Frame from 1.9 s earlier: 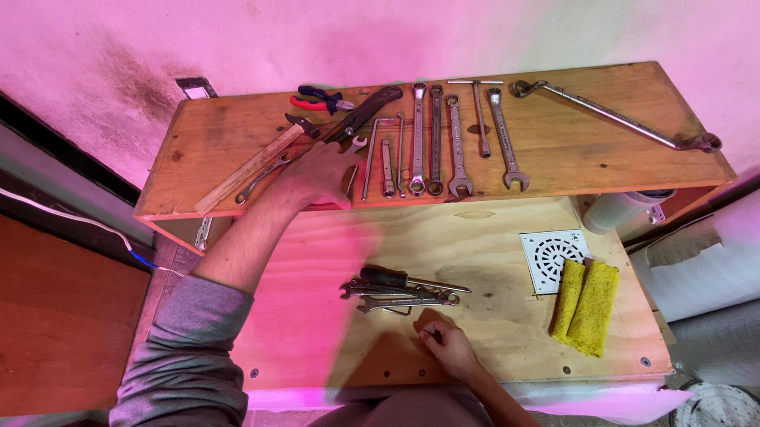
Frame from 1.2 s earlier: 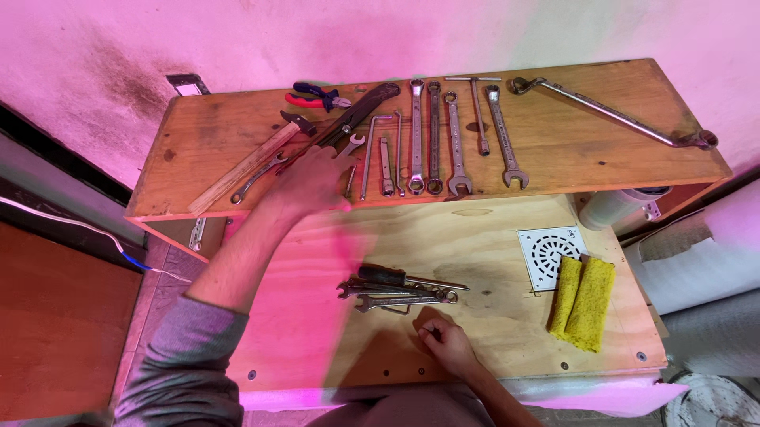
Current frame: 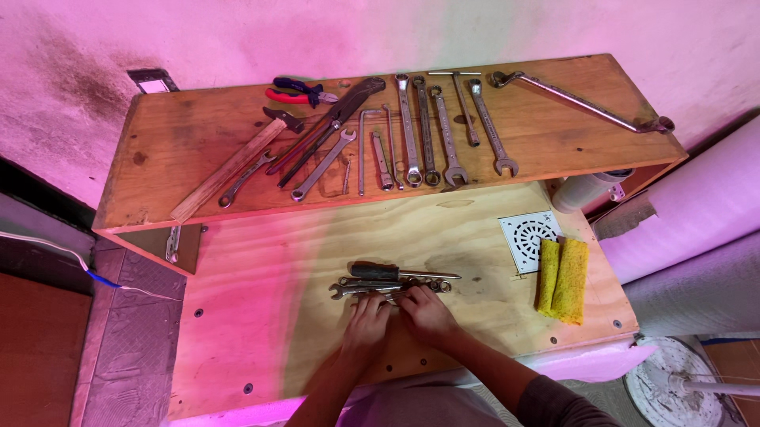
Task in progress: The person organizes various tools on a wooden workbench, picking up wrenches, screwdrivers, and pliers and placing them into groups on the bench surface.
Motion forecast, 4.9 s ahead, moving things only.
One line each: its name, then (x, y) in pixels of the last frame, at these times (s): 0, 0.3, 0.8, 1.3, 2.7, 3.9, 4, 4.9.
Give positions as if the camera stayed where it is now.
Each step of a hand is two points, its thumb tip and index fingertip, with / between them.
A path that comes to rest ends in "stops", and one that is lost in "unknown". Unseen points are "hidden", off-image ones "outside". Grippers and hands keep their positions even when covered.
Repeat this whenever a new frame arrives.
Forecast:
small L-shaped hex key: hidden hidden (398, 312) (417, 339) (453, 285) (488, 190) (491, 169) (473, 161)
left hand: (387, 315)/(389, 308) (392, 311)/(389, 311) (398, 311)/(393, 308) (423, 326)/(422, 324) (457, 299)/(458, 290) (412, 316)/(414, 315) (408, 317)/(410, 317) (387, 322)/(388, 322)
right hand: (404, 311)/(395, 296) (396, 313)/(401, 307) (399, 312)/(405, 311) (421, 338)/(421, 340) (458, 276)/(451, 285) (489, 202)/(489, 186) (493, 181)/(496, 168) (477, 175)/(478, 168)

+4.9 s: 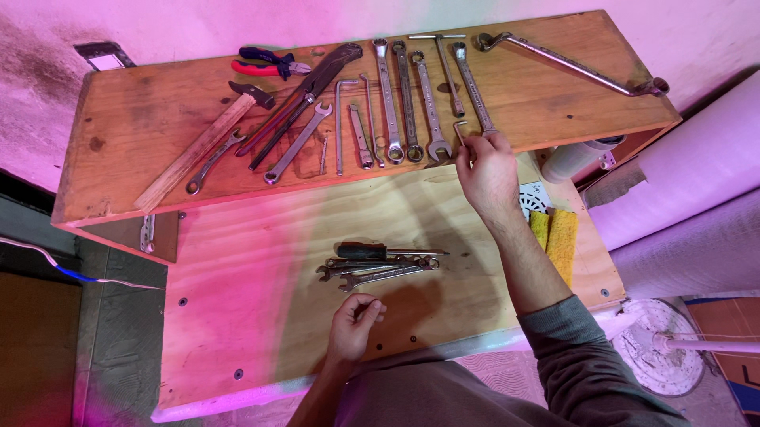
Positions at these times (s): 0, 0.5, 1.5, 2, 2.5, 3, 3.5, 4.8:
large shiny combination wrench: (388, 273) (388, 273) (393, 275) (394, 289) (397, 290) (396, 305) (353, 312) (173, 130)
left hand: (376, 303)/(377, 303) (377, 308)/(378, 306) (382, 280)/(382, 278) (388, 298)/(386, 286) (390, 300)/(385, 288) (383, 319)/(382, 311) (301, 312)/(351, 294) (171, 144)/(178, 126)
right hand: (464, 149)/(464, 141) (419, 244)/(420, 241) (401, 275)/(398, 269) (400, 283)/(398, 280) (402, 293)/(403, 281) (416, 291)/(423, 284) (385, 302)/(391, 308) (379, 308)/(384, 287)

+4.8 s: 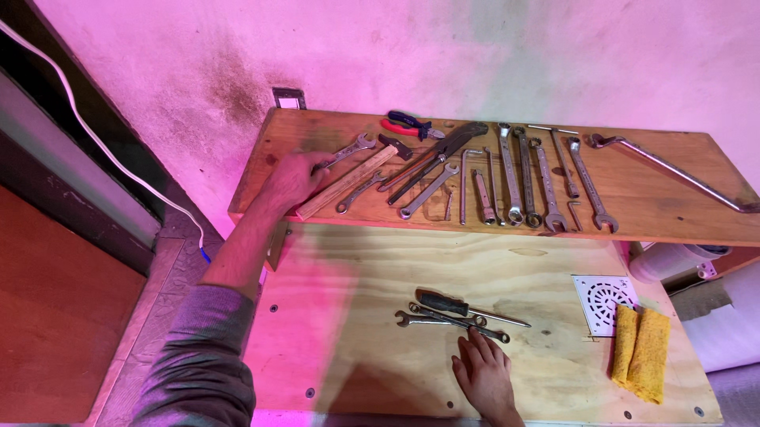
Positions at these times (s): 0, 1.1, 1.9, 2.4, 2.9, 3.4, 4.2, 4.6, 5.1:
dark double-ended ring wrench: (458, 323) (458, 323) (458, 323) (458, 323) (464, 334) (475, 331) (575, 279) (619, 226) (629, 209)
left hand: (325, 170)/(333, 158) (339, 181)/(338, 171) (431, 277)/(435, 269) (454, 358)/(457, 336) (465, 352)/(461, 342) (482, 340)/(479, 328) (540, 368)/(531, 343) (519, 386)/(523, 360) (515, 385)/(521, 362)
right hand: (454, 360)/(460, 341) (454, 358)/(459, 339) (458, 351)/(463, 333) (491, 345)/(488, 336) (489, 346)/(482, 337) (505, 363)/(499, 356) (591, 348)/(582, 337) (632, 281)/(617, 279) (642, 246)/(625, 251)

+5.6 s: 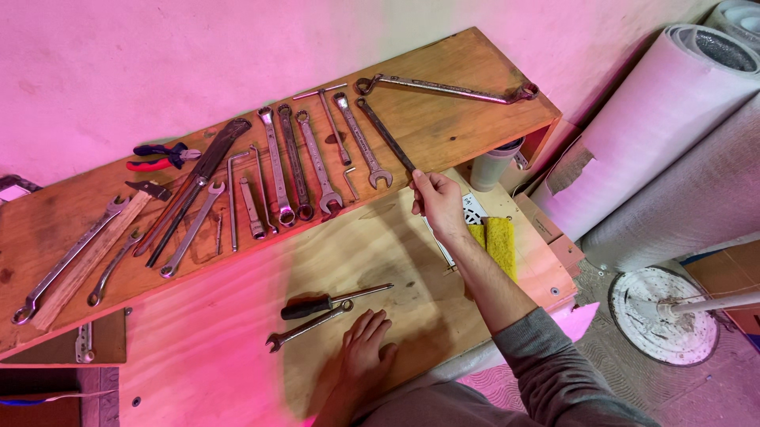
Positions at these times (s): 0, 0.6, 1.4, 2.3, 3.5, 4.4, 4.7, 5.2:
dull steel combination wrench: (309, 324) (309, 324) (309, 324) (318, 324) (277, 358) (134, 344) (46, 262) (76, 221)
left hand: (393, 348)/(391, 323) (394, 346)/(392, 323) (395, 348)/(391, 324) (309, 336)/(307, 326) (254, 360)/(251, 350) (132, 371)/(128, 347) (49, 285)/(43, 267) (75, 224)/(78, 211)
right hand: (416, 171)/(413, 191) (417, 174)/(431, 171) (419, 198)/(423, 207) (347, 343)/(351, 341) (312, 354)/(312, 358) (298, 354)/(303, 334) (327, 358)/(333, 330) (330, 355)/(335, 328)

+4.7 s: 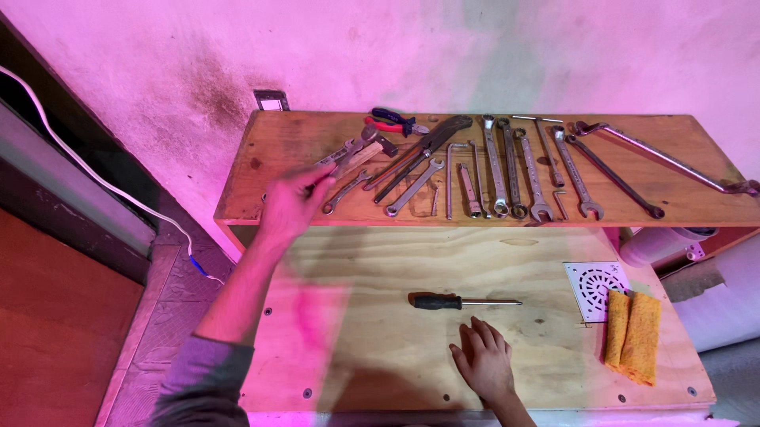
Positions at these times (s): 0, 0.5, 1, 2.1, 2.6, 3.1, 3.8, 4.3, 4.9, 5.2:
dull steel combination wrench: (336, 164) (317, 144) (320, 143) (315, 152) stops
black-handled screwdriver: (461, 302) (461, 302) (461, 302) (461, 305) (534, 335) (634, 356) (656, 351) (696, 341) (666, 194) (679, 187)
left hand: (332, 181)/(333, 166) (319, 146)/(322, 137) (322, 138)/(326, 136) (446, 316)/(451, 301) (483, 351)/(485, 357) (469, 356)/(469, 363) (465, 370)/(466, 374) (478, 365)/(479, 355) (506, 371)/(504, 349) (507, 371)/(507, 349)
right hand: (452, 348)/(462, 326) (453, 347)/(464, 325) (453, 346)/(464, 325) (467, 337)/(473, 328) (523, 352)/(526, 341) (687, 346)/(612, 307) (700, 390)/(662, 311) (660, 336)/(733, 296) (665, 219)/(671, 189) (660, 193)/(659, 171)

